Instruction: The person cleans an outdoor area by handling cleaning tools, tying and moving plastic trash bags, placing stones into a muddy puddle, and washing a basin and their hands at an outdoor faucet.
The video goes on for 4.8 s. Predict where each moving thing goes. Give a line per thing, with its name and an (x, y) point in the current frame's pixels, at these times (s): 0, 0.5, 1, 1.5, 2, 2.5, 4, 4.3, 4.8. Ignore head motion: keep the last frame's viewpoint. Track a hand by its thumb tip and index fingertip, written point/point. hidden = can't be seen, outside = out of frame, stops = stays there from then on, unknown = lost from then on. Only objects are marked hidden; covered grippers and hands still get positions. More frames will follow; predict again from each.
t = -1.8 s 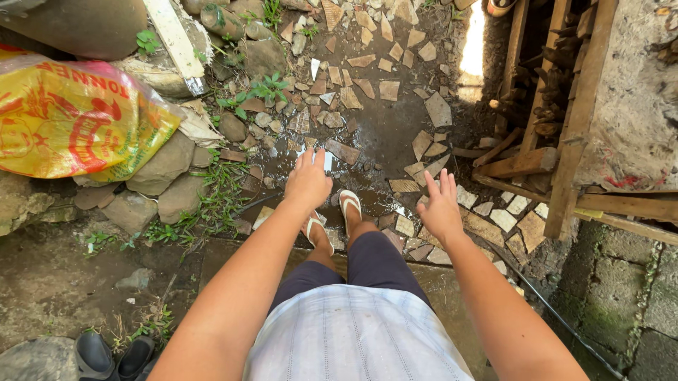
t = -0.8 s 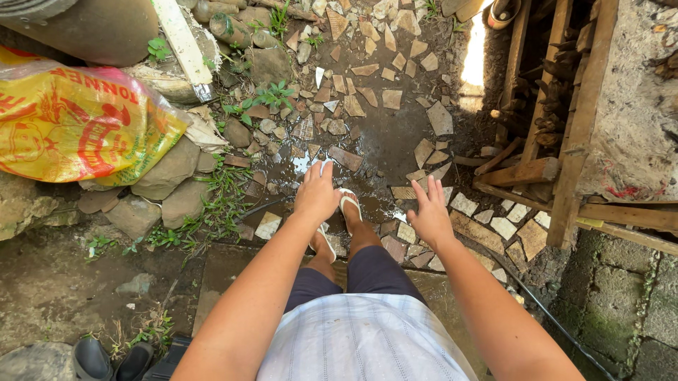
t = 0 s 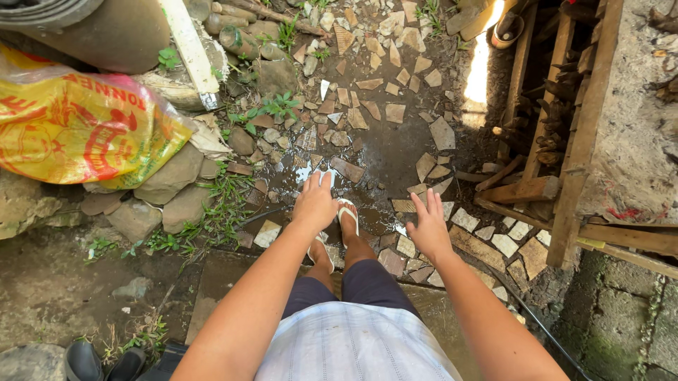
left hand: (334, 203)/(327, 172) (332, 207)/(327, 179) (321, 183)/(311, 151) (346, 105)/(334, 72) (397, 4)/outside outside outside outside outside
right hand: (409, 226)/(413, 193) (411, 228)/(416, 196) (400, 191)/(405, 157) (418, 113)/(419, 77) outside outside outside outside outside

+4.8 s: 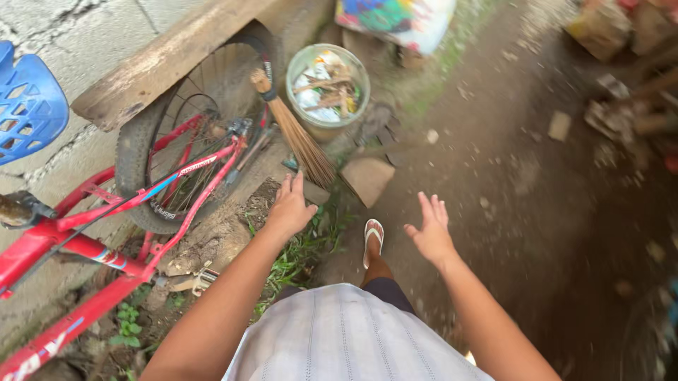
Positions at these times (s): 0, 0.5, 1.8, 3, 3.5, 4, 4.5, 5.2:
short stick broom: (295, 132) (295, 132) (300, 138) (350, 223) (364, 321) outside outside outside
brown dustpan with long wooden handle: (368, 177) (368, 177) (361, 172) (364, 188) (360, 201) (335, 295) (309, 332) (283, 288)
left hand: (315, 209)/(297, 170) (349, 159)/(327, 135) (283, 89)/(257, 70) (382, 228)/(365, 239) (409, 363)/(417, 373) outside outside outside
right hand: (406, 229)/(422, 194) (428, 154)/(422, 121) (365, 102)/(361, 93) (419, 162)/(398, 154) (398, 195)/(382, 181) (366, 285)/(353, 269) (313, 335)/(308, 320) (261, 332)/(258, 309)

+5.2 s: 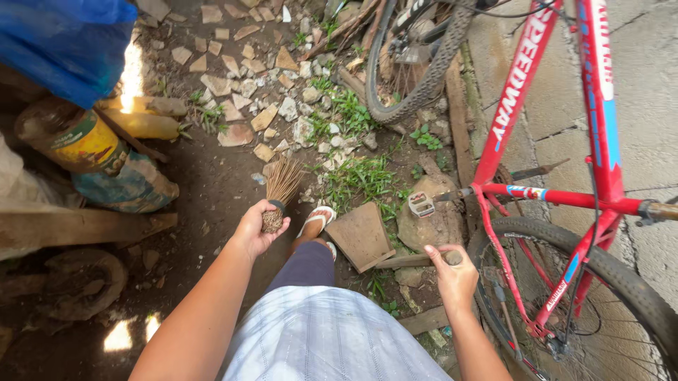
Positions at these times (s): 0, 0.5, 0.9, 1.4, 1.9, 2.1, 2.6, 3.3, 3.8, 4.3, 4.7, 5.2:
short stick broom: (279, 194) (287, 177) (287, 161) (242, 94) outside outside outside outside outside outside outside outside
brown dustpan with long wooden handle: (363, 239) (372, 224) (343, 193) (293, 109) outside outside outside outside outside outside outside outside
left hand: (272, 205)/(276, 208) (281, 189)/(283, 191) (280, 169)/(281, 172) (234, 102)/(237, 108) (192, 6)/(201, 18) outside outside outside outside outside outside outside
right hand: (428, 248)/(439, 255) (432, 238)/(443, 243) (404, 192)/(415, 195) (356, 93)/(365, 95) outside outside outside outside outside outside outside outside

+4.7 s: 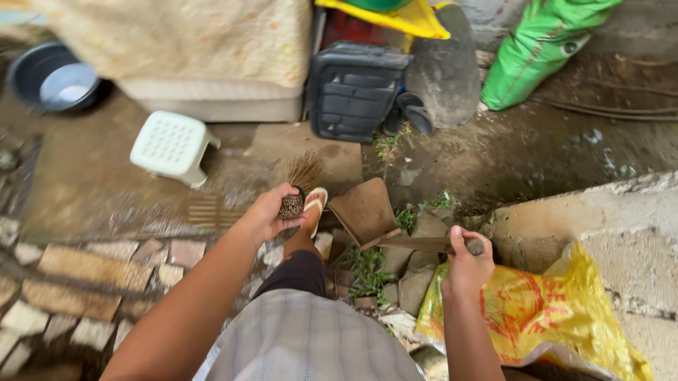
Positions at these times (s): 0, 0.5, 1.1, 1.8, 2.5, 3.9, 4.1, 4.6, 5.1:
short stick broom: (300, 182) (353, 114) (453, 79) (553, 52) (633, 29) (609, 34) (607, 26) (599, 7) (599, 7)
brown dustpan with long wooden handle: (367, 215) (410, 123) (494, 98) (596, 72) (654, 48) outside outside outside outside
left hand: (293, 190)/(298, 196) (357, 96)/(354, 104) (469, 48)/(467, 55) (571, 27)/(568, 35) outside/(655, 8) (638, 2)/(637, 15) outside/(624, 9) outside/(632, 2) (647, 16)/(629, 16)
right hand: (456, 229)/(464, 235) (506, 137)/(510, 146) (597, 98)/(605, 102) outside outside outside outside outside outside

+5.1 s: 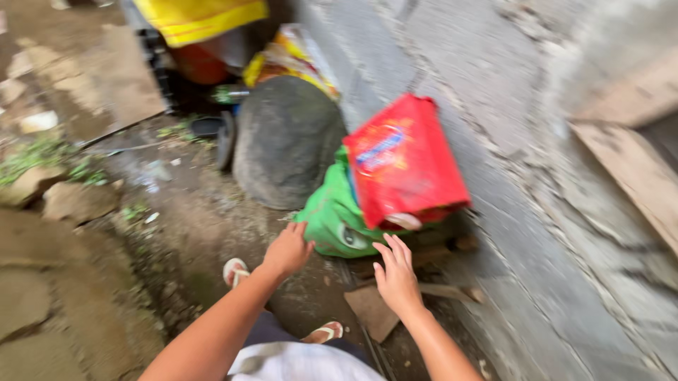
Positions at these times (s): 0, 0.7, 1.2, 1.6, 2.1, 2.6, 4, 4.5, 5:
left hand: (313, 244)/(305, 222) (79, 190)/(50, 177) (9, 102)/outside outside outside outside outside outside outside
right hand: (376, 266)/(376, 245) (180, 173)/(170, 149) (91, 74)/(75, 52) outside outside outside outside outside outside

